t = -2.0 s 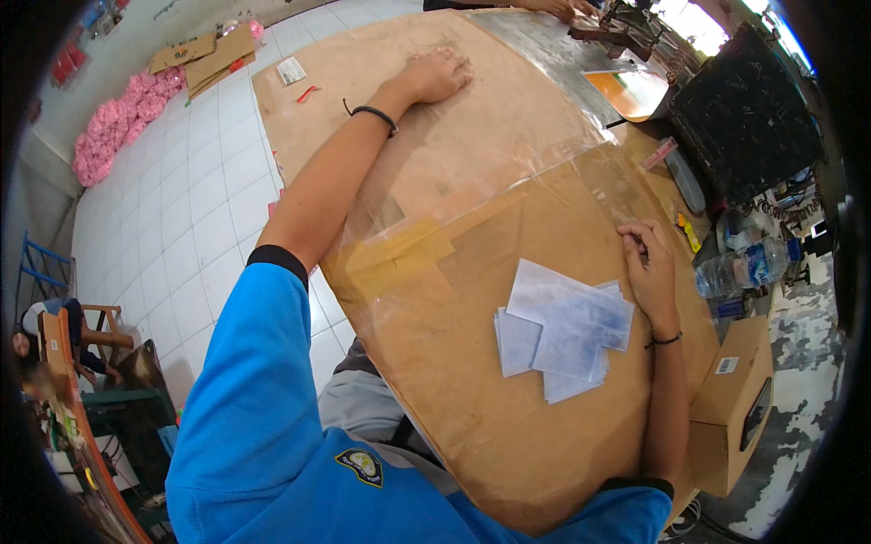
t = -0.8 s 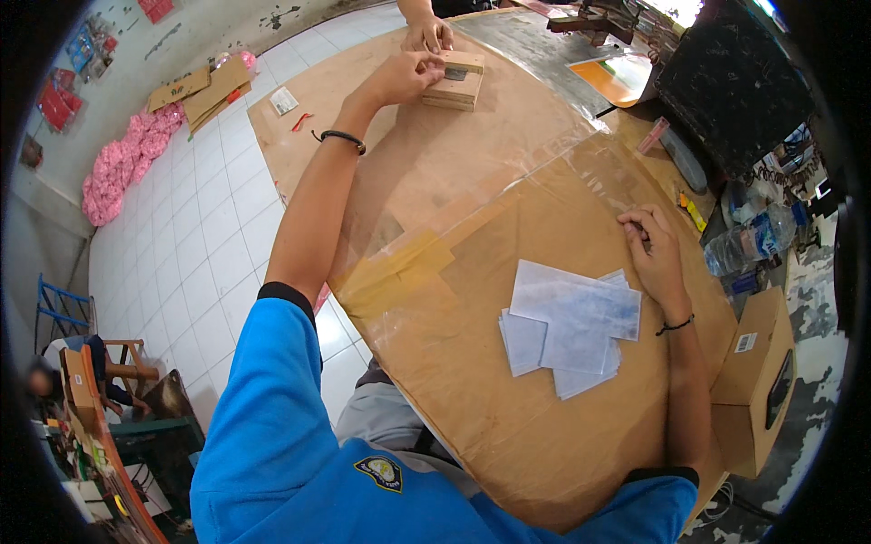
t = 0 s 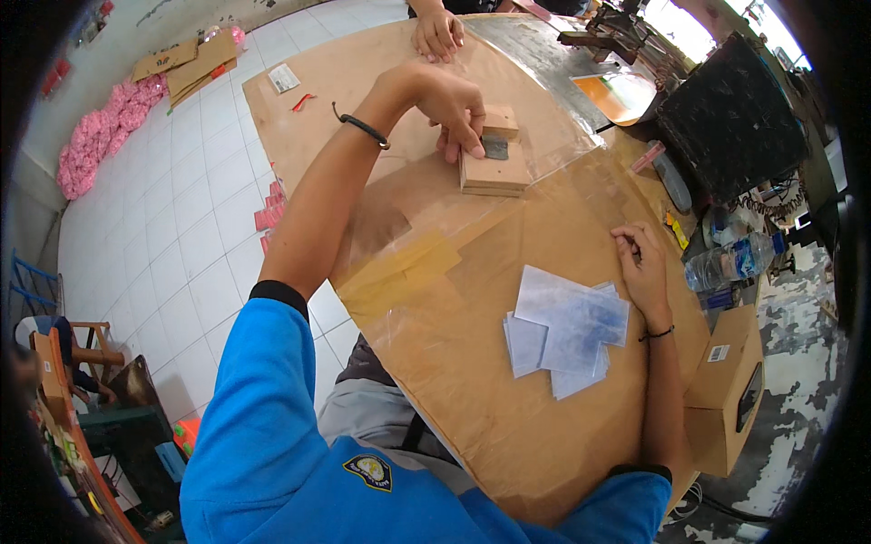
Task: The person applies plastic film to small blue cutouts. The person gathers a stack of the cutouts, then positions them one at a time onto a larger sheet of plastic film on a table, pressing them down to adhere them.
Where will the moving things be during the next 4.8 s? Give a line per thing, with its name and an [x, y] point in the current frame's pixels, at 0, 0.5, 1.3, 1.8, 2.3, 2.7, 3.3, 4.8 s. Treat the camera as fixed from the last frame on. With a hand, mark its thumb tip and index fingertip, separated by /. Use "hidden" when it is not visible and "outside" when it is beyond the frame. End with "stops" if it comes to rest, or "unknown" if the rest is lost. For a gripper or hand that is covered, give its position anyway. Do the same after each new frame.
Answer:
wooden block jig with metal plate: [494, 151] [529, 206] stops
clear plastic cutout sheet: [608, 194] [596, 191] [523, 260] [516, 254] [514, 244] [509, 231] stops
left hand: [478, 157]/[460, 145] [514, 214]/[498, 194] [496, 197]/[454, 211] [451, 238]/[446, 240] [452, 207]/[443, 206] [457, 190]/[446, 191] [454, 191]/[446, 191] [454, 196]/[447, 198]
right hand: [621, 239]/[616, 234] [632, 232]/[629, 222] [568, 251]/[569, 244] [578, 241]/[587, 238] [580, 230]/[586, 232] [583, 219]/[582, 211] stops

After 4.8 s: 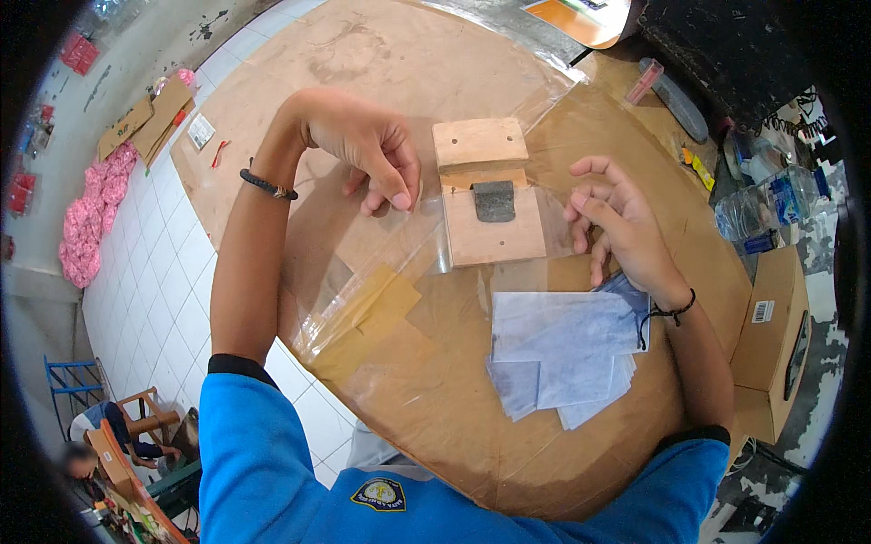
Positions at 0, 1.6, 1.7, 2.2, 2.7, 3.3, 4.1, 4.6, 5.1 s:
wooden block jig with metal plate: [490, 194] [493, 193] [492, 192] [490, 193] [494, 193] [465, 159] [380, 70] [379, 53] [379, 53]
clear plastic cutout sheet: [490, 228] [497, 230] [494, 230] [493, 233] [500, 234] [479, 198] [399, 81] [410, 66] [410, 66]
left hand: [402, 208]/[398, 209] [445, 209]/[435, 134] [445, 208]/[436, 134] [448, 207]/[433, 140] [468, 149]/[439, 142] [438, 108]/[410, 127] [362, 65]/[354, 53] [316, 13]/[313, 16] [518, 318]/[588, 205]
right hand: [575, 194]/[569, 171] [552, 250]/[533, 221] [553, 249]/[533, 219] [554, 245]/[532, 216] [579, 188]/[564, 149] [582, 182]/[567, 151] [574, 189]/[565, 158] [556, 223]/[548, 191] [524, 310]/[523, 228]

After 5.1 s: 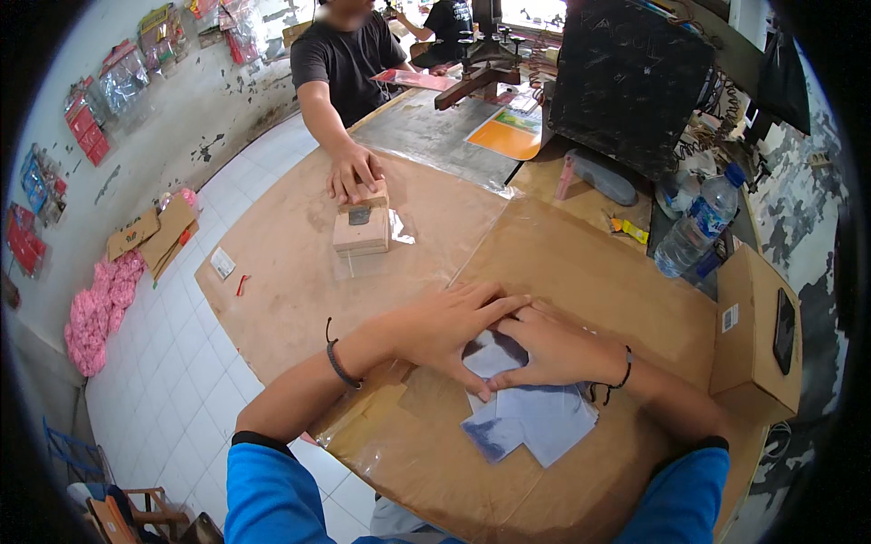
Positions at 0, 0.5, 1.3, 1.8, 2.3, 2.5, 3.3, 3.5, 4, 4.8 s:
stack of bluish T-shaped cutouts: [531, 401] [534, 404] [537, 405] [536, 419] stops
left hand: [486, 394]/[525, 298] [489, 398]/[532, 294] [485, 400]/[522, 339] [480, 403]/[524, 342] [468, 436]/[520, 337] [472, 418]/[528, 338] [477, 401]/[495, 337] [478, 403]/[495, 339] [477, 404]/[502, 340] [480, 403]/[490, 341]
right hand: [493, 389]/[484, 327] [500, 361]/[499, 316] [494, 423]/[511, 344] [487, 417]/[512, 350] [489, 417]/[505, 357] [493, 411]/[511, 362] [497, 406]/[512, 349] [496, 406]/[512, 351] [496, 407]/[509, 363] [499, 410]/[507, 377]

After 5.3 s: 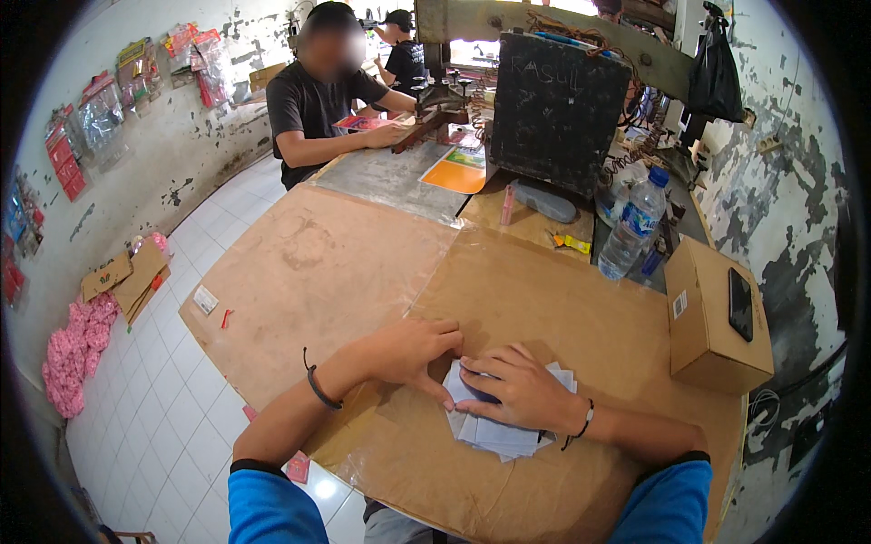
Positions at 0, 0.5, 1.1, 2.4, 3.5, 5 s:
stack of bluish T-shaped cutouts: [499, 422] [501, 424] [494, 402] [509, 370] [522, 377] [520, 368]
left hand: [450, 406]/[451, 354] [449, 406]/[451, 352] [445, 402]/[451, 353] [454, 386]/[467, 330] [472, 393]/[476, 338] [441, 378]/[457, 341]
right hand: [466, 411]/[467, 379] [466, 410]/[462, 387] [521, 428]/[506, 350] [563, 384]/[541, 332] [542, 358]/[529, 324] [553, 382]/[555, 325]

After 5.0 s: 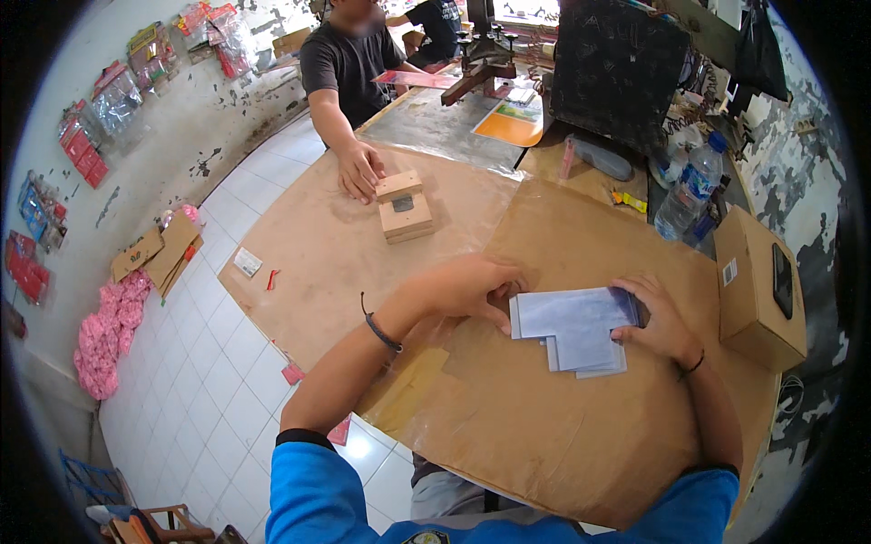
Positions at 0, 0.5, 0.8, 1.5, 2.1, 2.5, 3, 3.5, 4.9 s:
clear plastic cutout sheet: hidden hidden hidden [586, 316] [517, 248] [411, 230] [412, 242] [410, 225] [410, 220]
left hand: [505, 334]/[522, 295] [541, 346]/[556, 285] [547, 354]/[561, 294] [549, 333]/[558, 305] [480, 223]/[492, 222] [394, 214]/[400, 222] [376, 219]/[367, 240] [371, 209]/[366, 230] [373, 209]/[367, 231]
right hand: [612, 341]/[615, 283] [619, 321]/[623, 287] [618, 312]/[621, 289] [605, 335]/[596, 334] [598, 288]/[596, 259] [426, 215]/[426, 200] [445, 202]/[461, 218] [444, 187]/[456, 204] [447, 186]/[457, 203]

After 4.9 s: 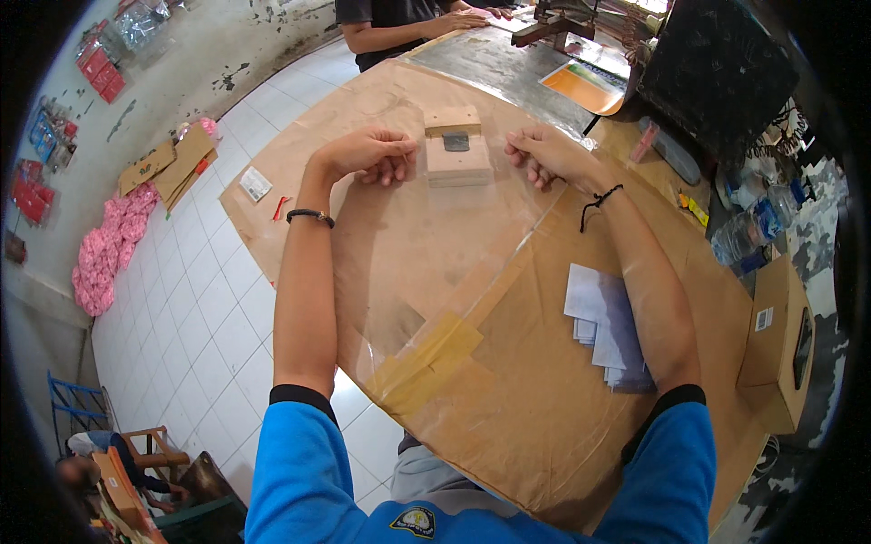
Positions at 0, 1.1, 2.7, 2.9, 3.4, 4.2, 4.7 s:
stack of bluish T-shaped cutouts: [603, 324] [603, 324] [613, 333] [613, 328] [677, 329] stops
clear plastic cutout sheet: [459, 163] [479, 154] stops
left hand: [416, 142]/[404, 167] [399, 82]/[392, 85] [479, 218]/[635, 229] [574, 205]/[622, 222] [595, 270]/[627, 257] [604, 296]/[621, 287] [611, 309]/[627, 296]
right hand: [507, 134]/[514, 156] [680, 205]/[666, 184] [613, 344]/[638, 294] [613, 343]/[638, 291] [630, 346]/[634, 304] [627, 353]/[623, 343] [621, 355]/[619, 343]

